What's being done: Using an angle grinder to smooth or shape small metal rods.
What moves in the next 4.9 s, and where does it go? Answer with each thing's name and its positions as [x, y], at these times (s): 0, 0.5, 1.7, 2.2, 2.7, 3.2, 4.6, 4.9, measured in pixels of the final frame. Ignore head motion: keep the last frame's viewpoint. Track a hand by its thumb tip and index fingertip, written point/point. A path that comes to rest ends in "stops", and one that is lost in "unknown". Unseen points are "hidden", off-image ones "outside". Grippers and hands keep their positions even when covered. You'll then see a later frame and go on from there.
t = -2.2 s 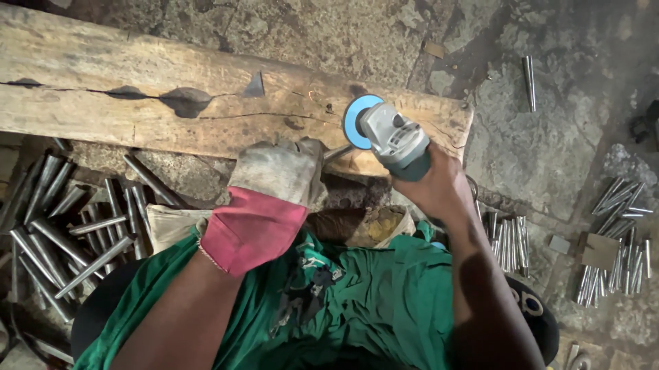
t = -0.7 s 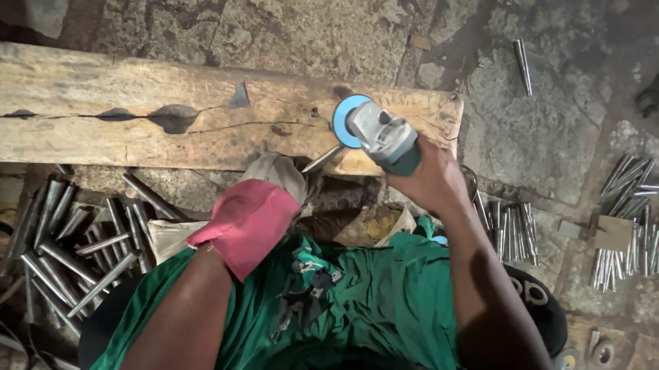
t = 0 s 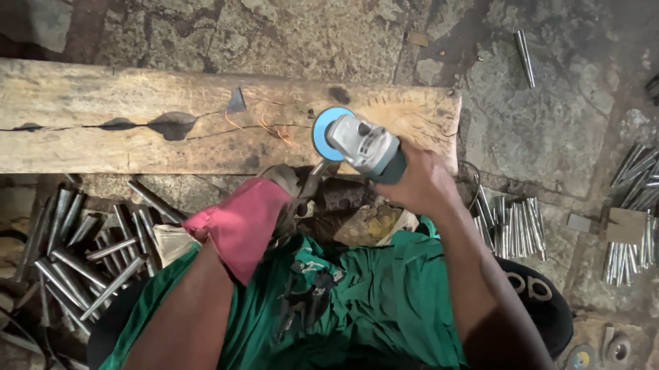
angle grinder with blue disc: [362, 146] [361, 148] [380, 163] [356, 142] [357, 141] [351, 143] [369, 164] [390, 157]
small steel rod: [316, 172] [315, 169] [306, 161] [309, 167] [313, 167] [311, 169] [314, 143] [315, 156]
left hand: [263, 210]/[259, 205] [281, 216]/[274, 210] [275, 201]/[272, 195] [280, 181]/[277, 165] [284, 187]/[278, 172] [290, 188]/[285, 179] [284, 210]/[281, 205] [280, 205]/[278, 194]
right hand: [374, 186]/[396, 141] [375, 187]/[394, 138] [390, 201]/[403, 158] [360, 185]/[379, 145] [363, 184]/[385, 146] [362, 186]/[380, 142] [385, 201]/[403, 155] [397, 196]/[418, 153]

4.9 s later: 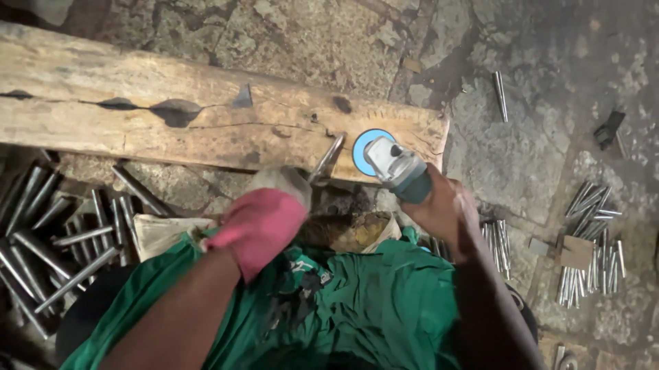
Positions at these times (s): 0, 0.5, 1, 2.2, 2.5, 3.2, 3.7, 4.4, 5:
angle grinder with blue disc: [395, 166] [413, 167] [397, 183] [392, 174] [400, 168] [394, 167] [376, 157] [383, 153] [383, 161]
small steel rod: [326, 159] [324, 156] [332, 167] [329, 167] [330, 162] [319, 171] [316, 171] [323, 169] [325, 170]
left hand: [289, 204]/[286, 194] [291, 161]/[297, 158] [305, 191]/[300, 181] [303, 203]/[299, 199] [295, 192]/[293, 191] [290, 180]/[292, 190] [289, 188]/[288, 184] [293, 197]/[301, 182] [291, 184]/[290, 184]
right hand: [401, 203]/[421, 165] [417, 206]/[428, 172] [404, 217]/[414, 186] [400, 209]/[408, 178] [406, 203]/[418, 171] [401, 201]/[409, 174] [382, 192]/[397, 162] [387, 190]/[403, 161] [388, 196]/[404, 166]

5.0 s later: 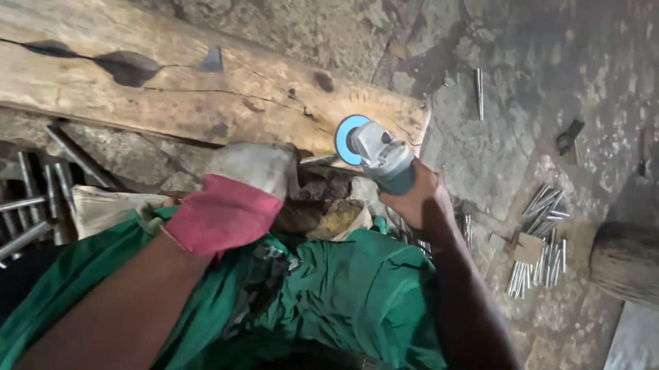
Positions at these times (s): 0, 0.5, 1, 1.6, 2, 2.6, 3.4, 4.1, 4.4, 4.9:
angle grinder with blue disc: [379, 154] [387, 155] [370, 160] [400, 150] [380, 165] [361, 162] [357, 162] [358, 153] [369, 155] [368, 155]
small steel rod: [317, 160] [319, 161] [328, 173] [301, 159] [295, 159] [297, 160] [307, 161] [311, 161] [308, 153] [312, 160]
left hand: [278, 173]/[278, 172] [280, 170]/[273, 170] [289, 178]/[291, 169] [274, 143]/[274, 151] [270, 147]/[263, 143] [280, 146]/[273, 142] [297, 157]/[293, 146] [286, 152]/[289, 146] [279, 151]/[273, 137] [291, 156]/[278, 155]
right hand: [380, 193]/[399, 162] [390, 196]/[410, 163] [388, 201]/[403, 170] [405, 193]/[421, 166] [394, 207]/[409, 170] [376, 206]/[392, 165] [372, 206]/[389, 169] [368, 197]/[387, 166] [377, 198]/[396, 168] [376, 198]/[394, 164]

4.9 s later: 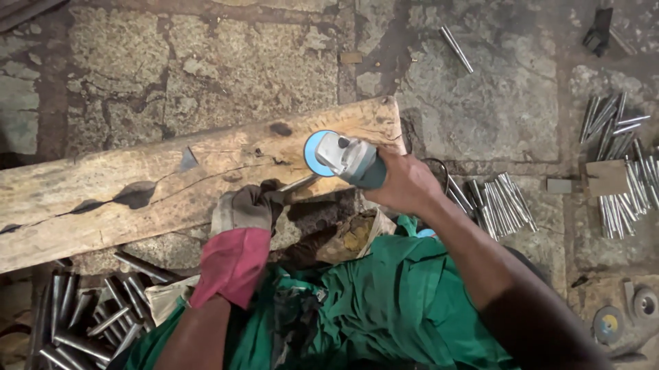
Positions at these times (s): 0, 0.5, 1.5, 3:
angle grinder with blue disc: [347, 159] [355, 167] [361, 152] [347, 156]
small steel rod: [297, 185] [296, 174] [275, 174] [299, 179]
left hand: [275, 190]/[267, 193] [264, 187]/[261, 196] [259, 214]/[262, 204] [254, 224]/[256, 218]

